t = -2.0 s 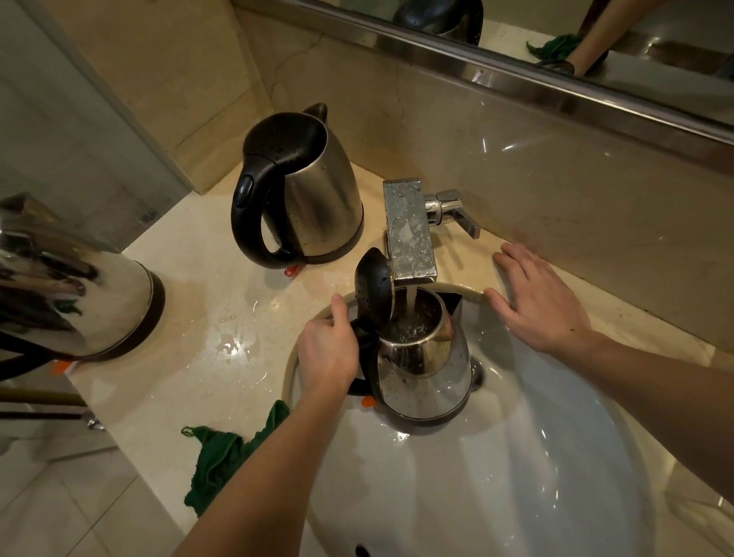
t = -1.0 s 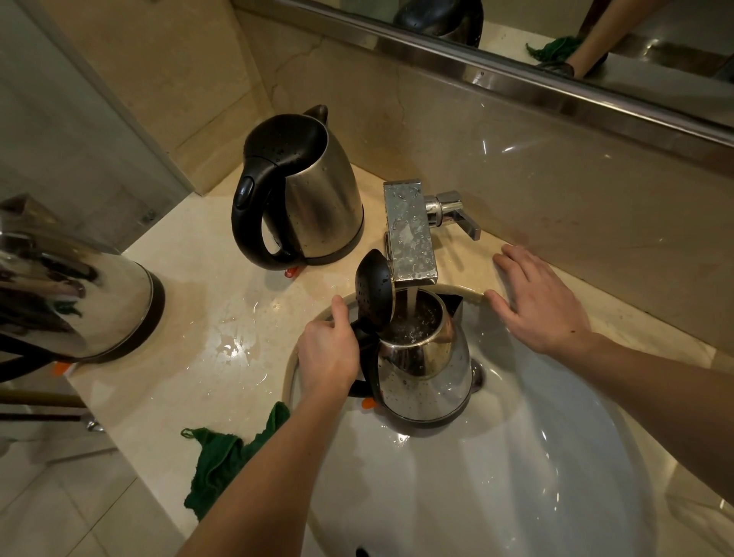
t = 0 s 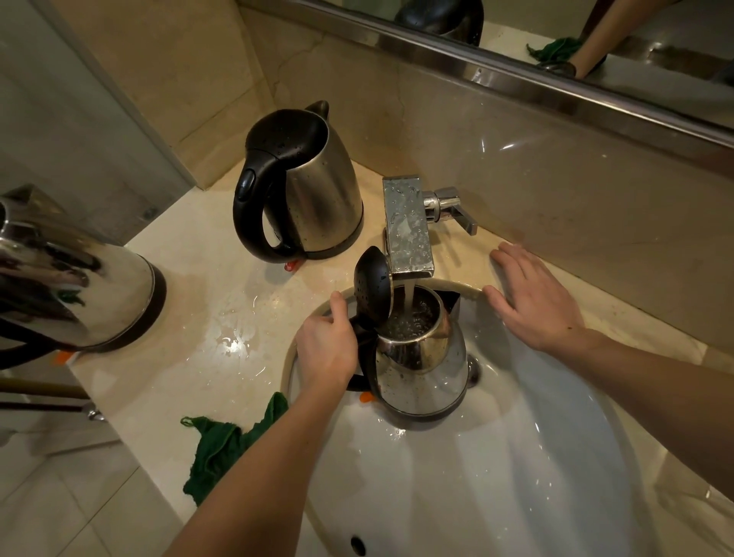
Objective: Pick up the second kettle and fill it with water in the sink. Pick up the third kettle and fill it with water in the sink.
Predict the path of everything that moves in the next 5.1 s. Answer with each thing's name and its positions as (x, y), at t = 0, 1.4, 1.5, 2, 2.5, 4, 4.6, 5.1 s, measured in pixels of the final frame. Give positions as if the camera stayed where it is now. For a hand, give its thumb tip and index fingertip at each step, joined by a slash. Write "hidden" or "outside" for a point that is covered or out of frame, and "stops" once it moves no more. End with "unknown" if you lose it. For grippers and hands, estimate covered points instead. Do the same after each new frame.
polished steel kettle with black lid: (411, 357) (417, 361) (418, 366) (407, 388) (396, 385) (198, 268) (188, 266) (172, 273)
left hand: (333, 290)/(354, 321) (338, 302)/(354, 345) (336, 309)/(348, 354) (301, 335)/(319, 391) (180, 333)/(242, 410) outside/(64, 287) outside/(53, 257) (195, 143)/(223, 189)
right hand: (489, 283)/(495, 252) (466, 280)/(463, 273) (463, 282)/(461, 276) (437, 277)/(453, 252) (442, 258)/(484, 263) (134, 143)/(157, 168) (116, 121)/(161, 125) (295, 89)/(324, 70)

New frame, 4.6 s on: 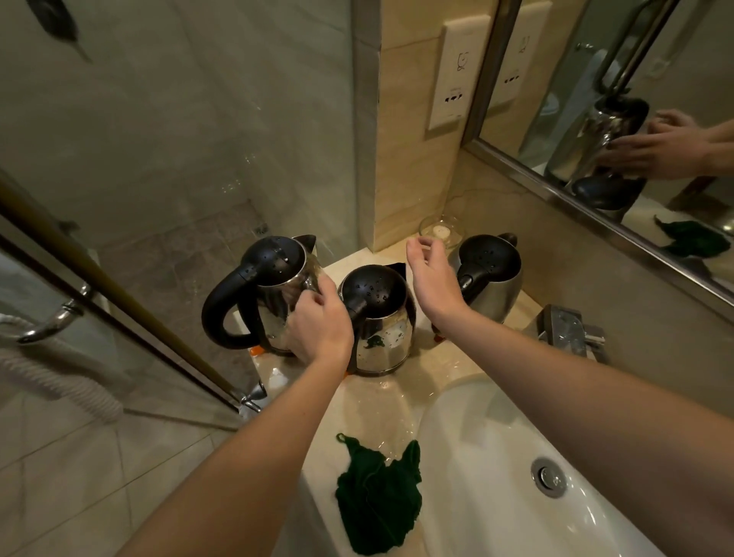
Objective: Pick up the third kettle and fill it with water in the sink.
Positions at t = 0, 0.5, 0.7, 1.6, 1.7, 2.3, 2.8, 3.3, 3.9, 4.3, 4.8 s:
brushed steel kettle with black lid: (487, 276) (487, 276) (482, 285) (486, 333) (483, 363) (533, 470) (564, 494) (538, 459) (530, 438) (532, 432) (537, 432)
left hand: (320, 269)/(336, 298) (451, 255)/(450, 285) (460, 263)/(456, 288) (442, 280)/(448, 332) (441, 302)/(446, 353) (499, 422)/(504, 483) (523, 420)/(523, 481) (476, 378)/(489, 430) (474, 360)/(487, 403) (475, 356)/(490, 400) (479, 356)/(495, 401)
right hand: (417, 234)/(422, 232) (524, 240)/(536, 226) (525, 244)/(537, 232) (586, 273)/(569, 278) (582, 290)/(559, 292) (689, 424)/(626, 410) (711, 456)/(671, 446) (627, 392)/(593, 385) (608, 362)/(579, 357) (616, 357)/(583, 352) (617, 361)/(591, 353)

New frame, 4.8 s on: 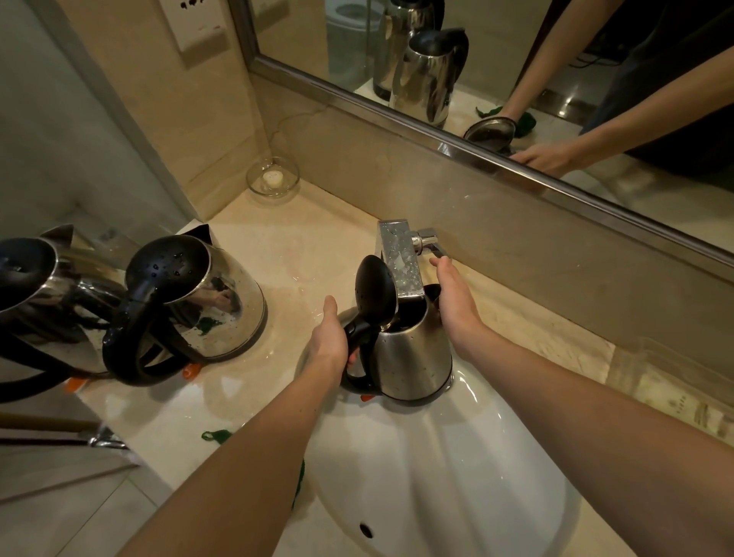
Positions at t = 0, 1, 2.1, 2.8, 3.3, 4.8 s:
right hand: (446, 256)/(432, 256) (439, 276)/(421, 281) (448, 293)/(446, 269) stops

